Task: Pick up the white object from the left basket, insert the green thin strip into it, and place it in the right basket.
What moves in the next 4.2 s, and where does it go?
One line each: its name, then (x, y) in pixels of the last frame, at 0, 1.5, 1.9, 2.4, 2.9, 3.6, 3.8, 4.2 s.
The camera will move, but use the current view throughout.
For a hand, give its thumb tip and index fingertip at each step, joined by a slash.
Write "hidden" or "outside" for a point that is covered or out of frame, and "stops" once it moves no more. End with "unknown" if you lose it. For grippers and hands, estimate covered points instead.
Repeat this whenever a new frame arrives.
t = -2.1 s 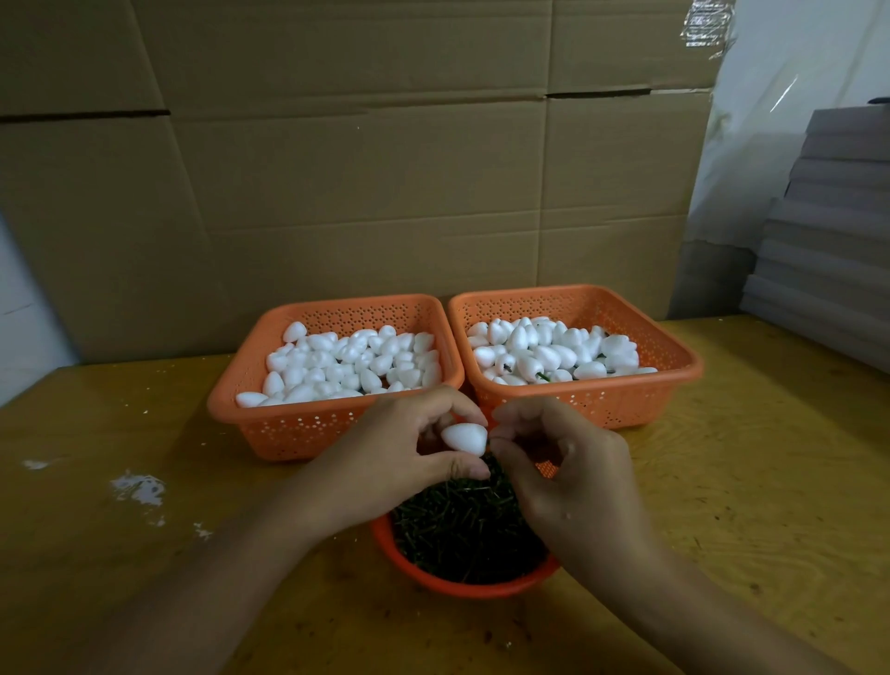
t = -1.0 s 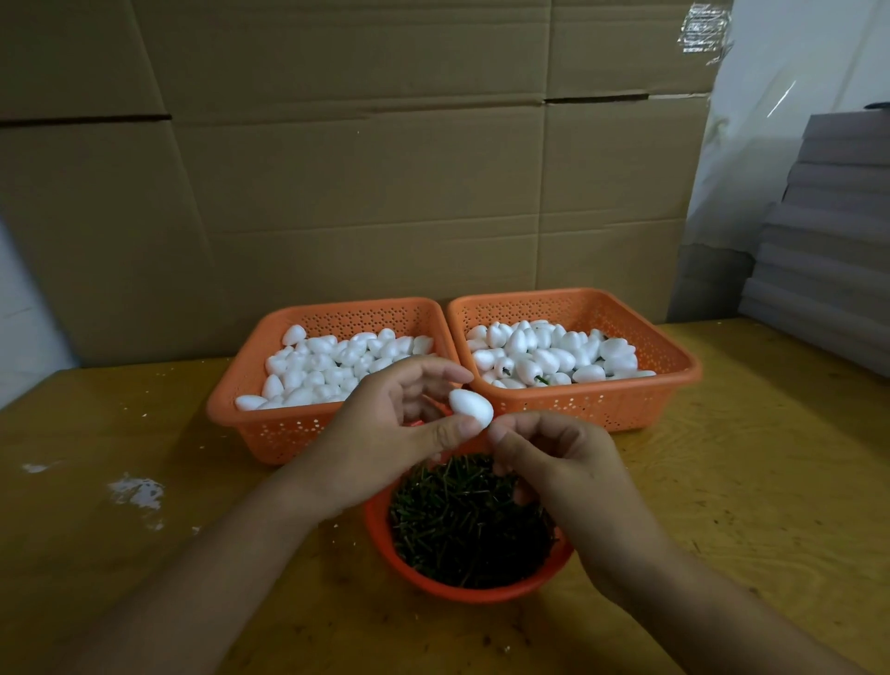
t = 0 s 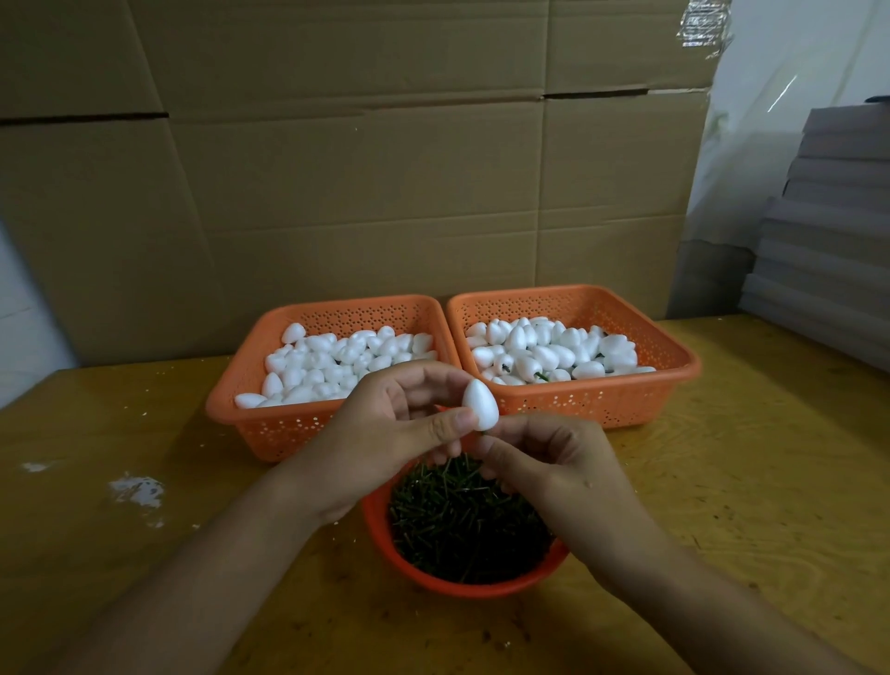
white foam egg: (480, 405) (477, 420) (469, 423) (450, 406) hidden hidden hidden hidden
thin green stem: hidden hidden (492, 433) (471, 413) hidden hidden hidden hidden
left hand: (475, 418)/(484, 390) (469, 420)/(474, 401) (462, 431)/(467, 407) (456, 394)/(457, 396) (508, 289)/(489, 282) (390, 385)/(376, 389) (390, 363)/(380, 356) (378, 323)/(390, 310)
right hand: (477, 441)/(467, 448) (488, 438)/(494, 443) (493, 434)/(487, 440) (496, 443)/(484, 448) (500, 467)/(471, 463) (496, 475)/(465, 471) stops

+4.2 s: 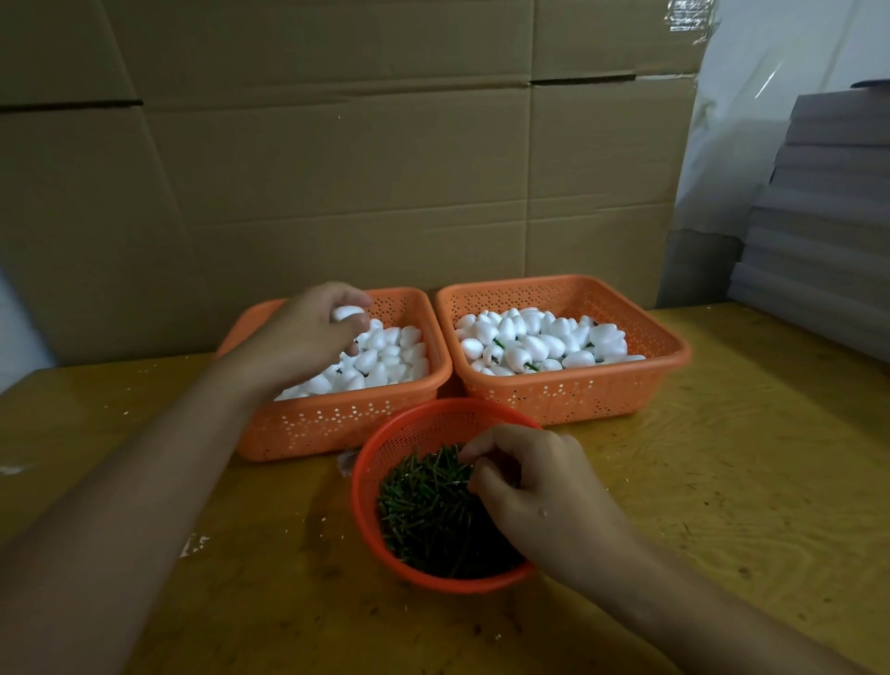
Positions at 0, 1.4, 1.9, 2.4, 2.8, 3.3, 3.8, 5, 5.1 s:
white foam egg: (349, 316) (438, 403) (436, 398) (450, 416) (453, 408) (457, 419) (450, 404) (451, 427) (451, 427)
left hand: (364, 314)/(376, 301) (441, 421)/(464, 392) (428, 360)/(460, 400) (457, 430)/(449, 396) (452, 397)/(467, 399) (464, 430)/(470, 401) (458, 407)/(472, 387) (476, 452)/(471, 413) (476, 453)/(471, 414)
right hand: (482, 468)/(451, 463) (482, 464)/(455, 461) (474, 470)/(454, 464) (461, 507)/(445, 496) (486, 448)/(493, 470) (472, 447)/(477, 450) (486, 440)/(467, 422) (480, 419)/(477, 436) (480, 421)/(478, 441)

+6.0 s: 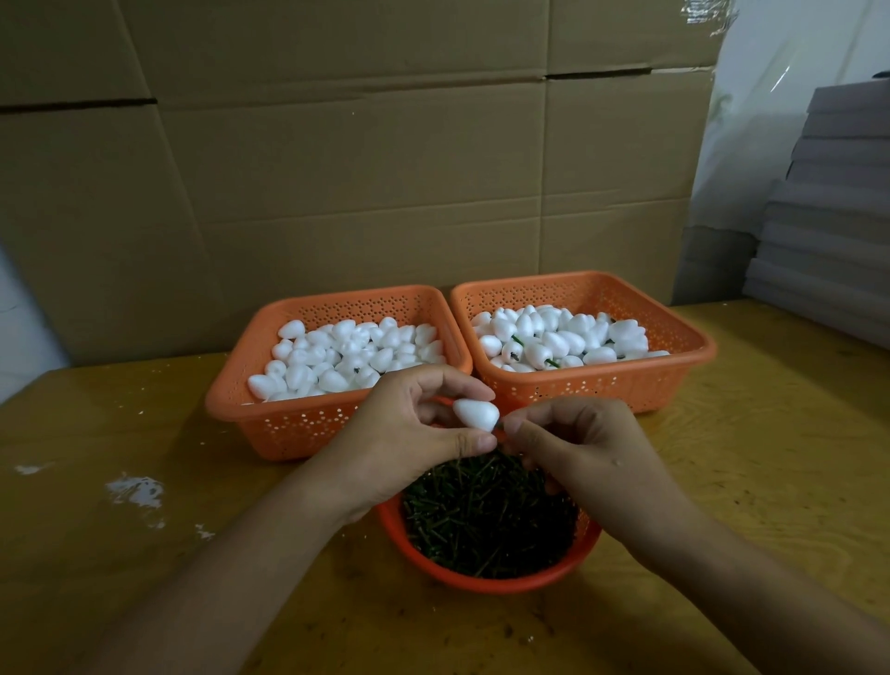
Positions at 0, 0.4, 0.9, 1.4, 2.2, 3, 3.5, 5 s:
white foam egg: (477, 415) (504, 399) (503, 409) (509, 399) (500, 396) (504, 393) (509, 390) hidden
left hand: (500, 447)/(496, 398) (510, 434)/(508, 363) (509, 429)/(515, 385) (514, 419)/(514, 371) (501, 411)/(510, 385) (508, 407)/(514, 364) (505, 411)/(511, 363) (362, 381)/(358, 389)
right hand: (507, 420)/(499, 437) (496, 431)/(501, 445) (494, 432)/(494, 456) (496, 429)/(511, 447) (500, 425)/(495, 449) (503, 422)/(504, 439) (509, 411)/(492, 436) (497, 459)/(475, 455)

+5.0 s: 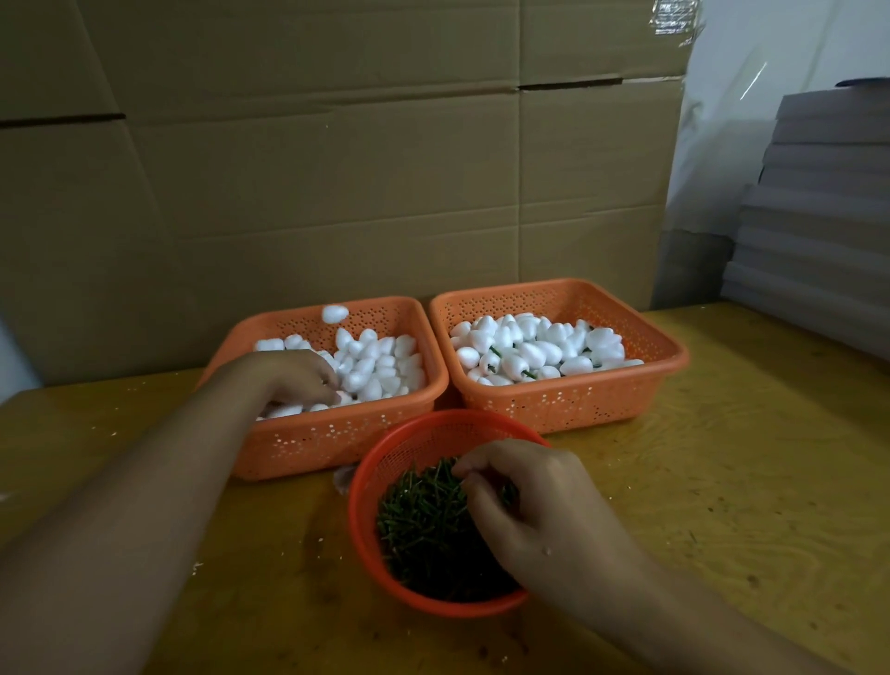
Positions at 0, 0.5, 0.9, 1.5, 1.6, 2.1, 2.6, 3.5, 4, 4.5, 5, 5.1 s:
white foam egg: hidden (325, 325) (386, 369) (384, 378) (353, 366) hidden hidden hidden hidden hidden hidden hidden
white foam egg: hidden hidden hidden hidden hidden hidden hidden (375, 351) (413, 396) (411, 389) (438, 406) (442, 413)
left hand: (340, 395)/(337, 404) (353, 328)/(357, 333) (403, 393)/(401, 360) (401, 400)/(402, 369) (364, 375)/(370, 357) (329, 402)/(320, 381) (391, 392)/(387, 385) (377, 344)/(382, 335) (415, 430)/(423, 374) (406, 363)/(435, 373) (425, 381)/(457, 392) (429, 400)/(457, 390)
right hand: (468, 478)/(448, 474) (467, 481)/(444, 476) (468, 482)/(444, 477) (467, 485)/(444, 479) (466, 482)/(443, 479) (470, 480)/(445, 476) (467, 480)/(445, 477) (463, 484)/(441, 476) (463, 485)/(440, 479) (463, 485)/(441, 481) (453, 503)/(464, 465) (453, 514)/(469, 476)

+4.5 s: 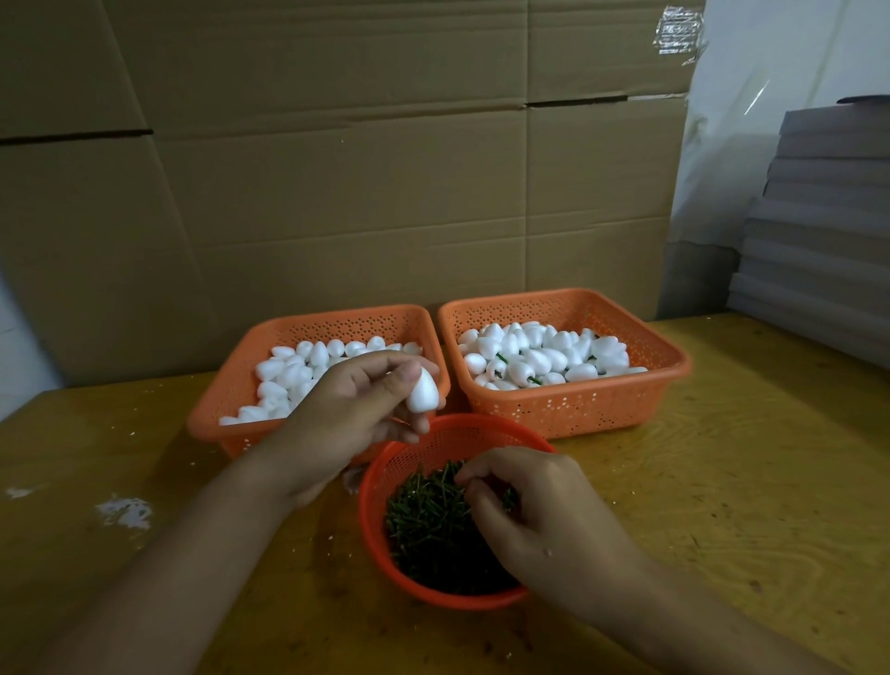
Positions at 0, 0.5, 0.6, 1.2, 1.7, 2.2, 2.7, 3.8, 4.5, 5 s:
white foam egg: (421, 391) (447, 407) (451, 414) (438, 416) (441, 415) (444, 414) (453, 421) (467, 423) (478, 416) (494, 403)
left hand: (417, 366)/(444, 376) (435, 384)/(465, 394) (438, 401)/(465, 393) (434, 397)/(472, 402) (435, 420)/(458, 393) (444, 423)/(458, 393) (456, 431)/(467, 398) (470, 428)/(476, 382) (491, 425)/(495, 391) (490, 428)/(490, 377)
right hand: (471, 483)/(449, 480) (460, 501)/(471, 466) (460, 513)/(476, 477) (491, 508)/(483, 522) (498, 418)/(483, 450) (504, 421)/(489, 418) (501, 424)/(500, 421) (476, 447)/(470, 461) (474, 444)/(470, 463) (480, 436)/(487, 448)

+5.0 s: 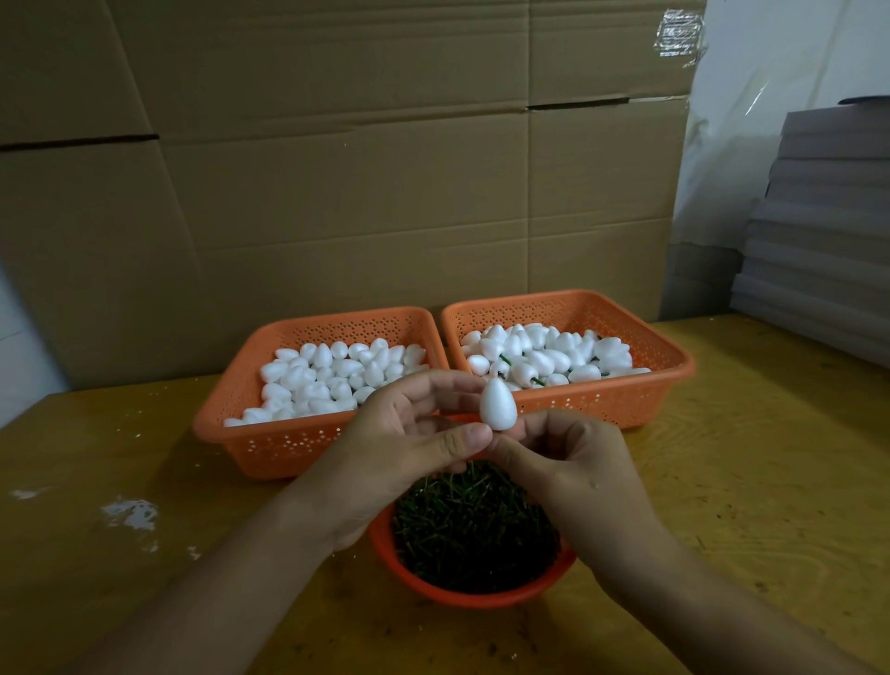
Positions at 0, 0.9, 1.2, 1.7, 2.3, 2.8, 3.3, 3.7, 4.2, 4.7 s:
white foam egg: (498, 404) (469, 387) hidden hidden hidden hidden hidden hidden hidden hidden
white foam egg: hidden hidden hidden hidden hidden hidden (408, 364) (434, 404) (449, 405) (424, 404)
left hand: (494, 428)/(494, 377) (482, 406)/(482, 363) (503, 321)/(500, 326) (401, 330)/(408, 324) (411, 391)/(418, 380) (413, 389)/(412, 383) (412, 378)/(426, 344) (429, 434)/(450, 391) (448, 401)/(469, 387) (432, 368)/(454, 404)
right hand: (484, 436)/(491, 449) (484, 450)/(486, 456) (477, 468)/(477, 476) (477, 474)/(470, 477) (480, 468)/(478, 474) (480, 466)/(476, 471) (479, 470)/(473, 479) (476, 476)/(472, 486) (475, 471)/(475, 482) (481, 476)/(477, 481)

